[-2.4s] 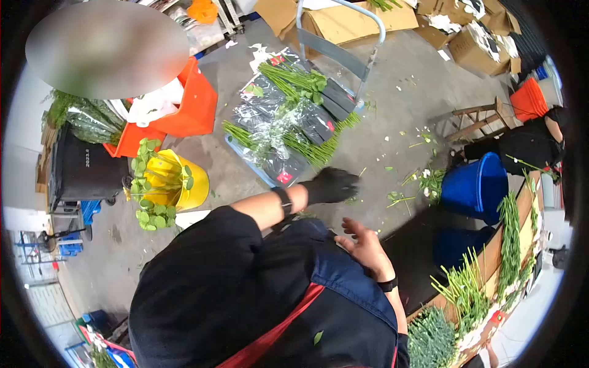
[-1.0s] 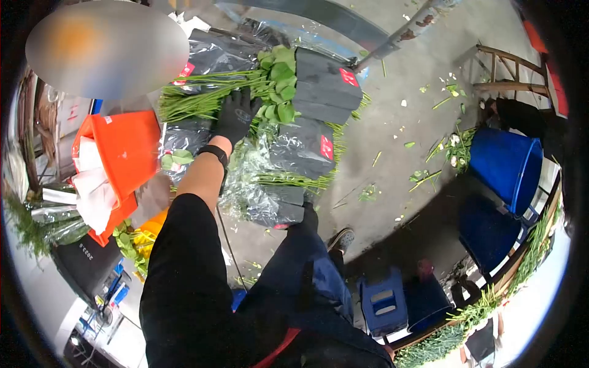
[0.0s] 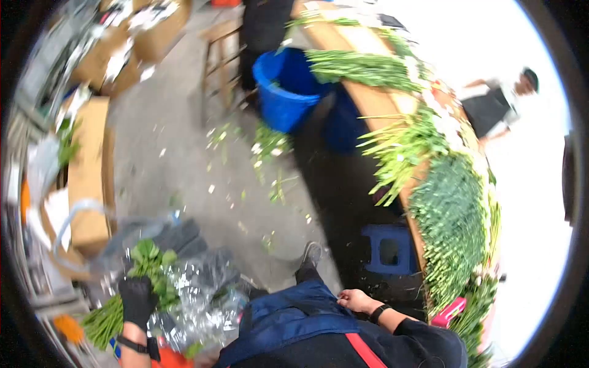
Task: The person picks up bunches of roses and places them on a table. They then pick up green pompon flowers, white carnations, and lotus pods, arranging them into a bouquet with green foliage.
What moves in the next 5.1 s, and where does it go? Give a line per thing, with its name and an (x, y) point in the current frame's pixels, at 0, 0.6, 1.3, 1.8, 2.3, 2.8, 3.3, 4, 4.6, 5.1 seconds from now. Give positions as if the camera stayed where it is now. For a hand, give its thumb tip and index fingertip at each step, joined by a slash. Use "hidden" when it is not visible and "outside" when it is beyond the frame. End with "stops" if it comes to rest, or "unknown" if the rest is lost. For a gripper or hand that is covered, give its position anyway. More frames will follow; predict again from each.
plastic-wrapped rose bunch: (152, 273) (393, 47) (493, 114) (484, 137) (485, 146) hidden hidden hidden hidden hidden
left hand: (154, 297)/(147, 287) (432, 61)/(449, 52) (487, 103)/(491, 100) (485, 121)/(488, 121) (492, 139)/(494, 139) (503, 168)/(506, 167) (447, 272)/(451, 275) (338, 317)/(342, 319) (328, 313)/(330, 314) (321, 304)/(325, 304)
right hand: (339, 302)/(341, 297) (384, 308)/(382, 309) (358, 314)/(350, 318) (319, 282)/(307, 282) (285, 245)/(275, 242) (224, 244)/(224, 243) (184, 298)/(182, 295) (205, 307)/(184, 291) (198, 304)/(194, 298) (203, 311)/(204, 304)

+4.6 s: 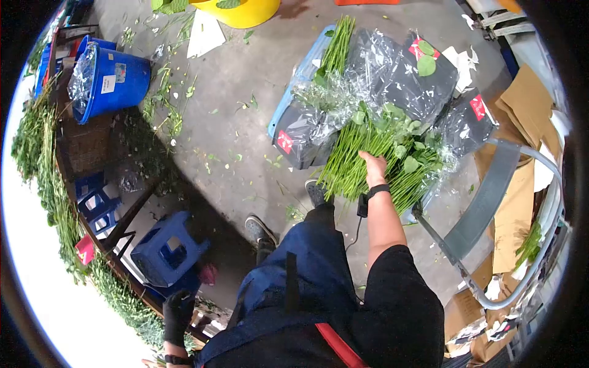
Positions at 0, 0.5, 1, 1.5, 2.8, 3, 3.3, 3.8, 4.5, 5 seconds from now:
plastic-wrapped rose bunch: (382, 115) (382, 120) (401, 133) (407, 162) outside outside (161, 367) (159, 352) stops
left hand: (190, 302)/(187, 296) (204, 303)/(201, 298) (204, 307)/(199, 300) (268, 272)/(280, 258) outside outside (154, 367)/outside (135, 356)/(135, 350) (76, 323)/(77, 315) (53, 261)/(56, 254)
right hand: (360, 151)/(369, 151) (349, 142)/(351, 141) (397, 169)/(391, 166) (400, 267)/(386, 246) (108, 335)/(90, 320) (143, 315)/(132, 297) (146, 310)/(141, 296) (156, 321)/(158, 310) (63, 213)/(65, 208) (48, 220)/(52, 221)

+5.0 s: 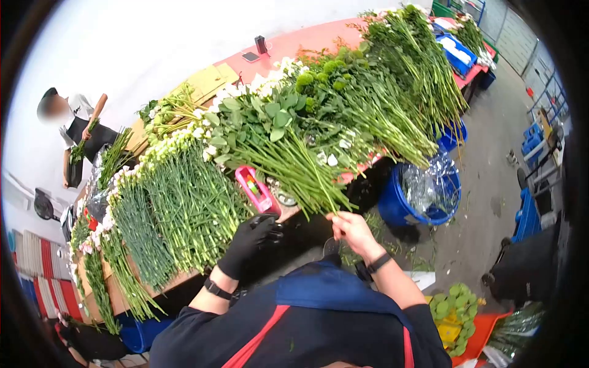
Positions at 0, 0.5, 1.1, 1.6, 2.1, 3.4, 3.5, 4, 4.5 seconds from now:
bunch of leafy white roses: (271, 147) (270, 146) (276, 140) (290, 123) (290, 123) (266, 134) (253, 138) (249, 147) (259, 148)
bunch of green pompon flowers: (359, 106) (359, 106) (362, 109) (355, 107) (355, 110) (369, 98) (370, 96) (366, 98) (368, 102)
left hand: (272, 220)/(279, 217) (309, 141)/(313, 145) (296, 148)/(298, 154) (314, 148)/(295, 137) (353, 106)/(341, 114) (287, 134)/(283, 125) (281, 139)/(276, 130) (289, 136)/(281, 132) (318, 122)/(313, 123)
right hand: (336, 219)/(329, 219) (359, 192)/(358, 181) (391, 138)/(396, 124) (404, 120)/(401, 116) (403, 126)/(403, 119) (389, 118)/(389, 98) (391, 117)/(390, 98) (386, 118)/(386, 96) (368, 139)/(373, 138)

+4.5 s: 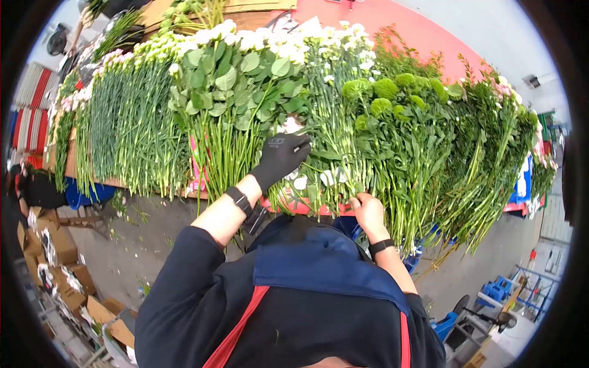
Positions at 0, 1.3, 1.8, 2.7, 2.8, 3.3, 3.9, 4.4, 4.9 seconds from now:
green pompon flower stem: hidden (397, 133) (408, 139) (404, 215) (409, 218) (392, 222) (364, 205) (331, 126) (375, 172)
green pompon flower stem: hidden (380, 107) (380, 107) (380, 107) (380, 107) (380, 107) (380, 107) (380, 107) (362, 140)
left hand: (309, 148)/(306, 140) (410, 181)/(409, 176) (405, 180)/(408, 172) (388, 226)/(397, 214) (388, 229)/(396, 218) (395, 227)/(398, 216) (372, 219)/(379, 204) (347, 152)/(354, 149) (381, 189)/(389, 176)
right hand: (353, 201)/(358, 203) (401, 216)/(397, 207) (401, 260)/(414, 249) (414, 237)/(422, 223) (425, 231)/(430, 212) (401, 225)/(405, 212) (397, 201)/(393, 193) (406, 185)/(409, 180) (390, 196)/(385, 193)

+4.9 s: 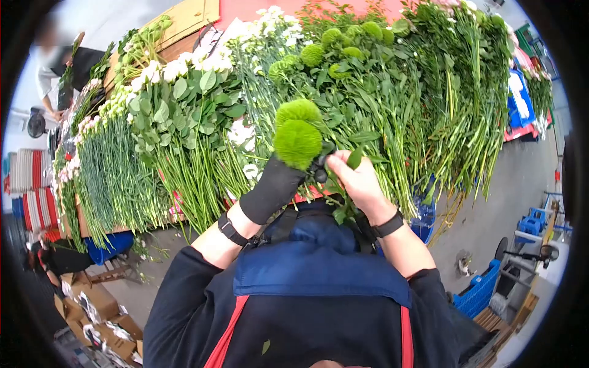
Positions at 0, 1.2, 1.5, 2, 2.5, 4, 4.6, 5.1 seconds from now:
green pompon flower stem: (297, 144) (258, 130) (245, 155) (315, 225) (317, 202) (194, 95) (230, 95) (230, 95)
green pompon flower stem: (298, 115) (268, 110) (255, 122) (324, 193) (289, 187) (226, 92) (249, 93) (249, 93)
left hand: (312, 159)/(317, 142) (284, 152)/(290, 140) (277, 175)/(282, 160) (310, 220)/(325, 211) (282, 211)/(291, 188) (180, 113)/(198, 104) (266, 136)/(273, 137) (333, 150)/(334, 146)
right hand: (329, 163)/(326, 162) (346, 232)/(352, 205) (355, 235)/(358, 224) (325, 218)/(331, 184) (306, 223)/(312, 193) (274, 183)/(281, 183) (337, 151)/(340, 145) (345, 193)/(343, 201)

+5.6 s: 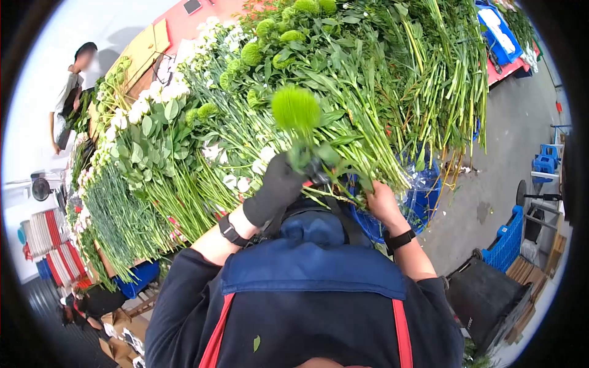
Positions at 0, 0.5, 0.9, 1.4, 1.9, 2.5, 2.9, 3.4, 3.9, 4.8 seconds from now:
green pompon flower stem: (295, 109) (331, 157) (272, 184) (261, 212) (227, 201) (204, 150) (159, 158) (159, 135) (163, 138) hidden
left hand: (312, 165)/(314, 154) (322, 195)/(331, 175) (267, 175)/(292, 170) (259, 217)/(273, 184) (210, 196)/(246, 174) (234, 190)/(244, 189) (187, 175)/(195, 171) (182, 141)/(185, 139) (184, 159)/(177, 154) (289, 162)/(295, 148)
right hand: (365, 191)/(370, 191) (342, 198)/(339, 186) (325, 211)/(326, 199) (284, 206)/(288, 188) (287, 200)/(285, 177) (281, 202)/(281, 200) (306, 222)/(307, 214) (349, 200)/(352, 192) (359, 124)/(363, 121) (323, 180)/(328, 165)

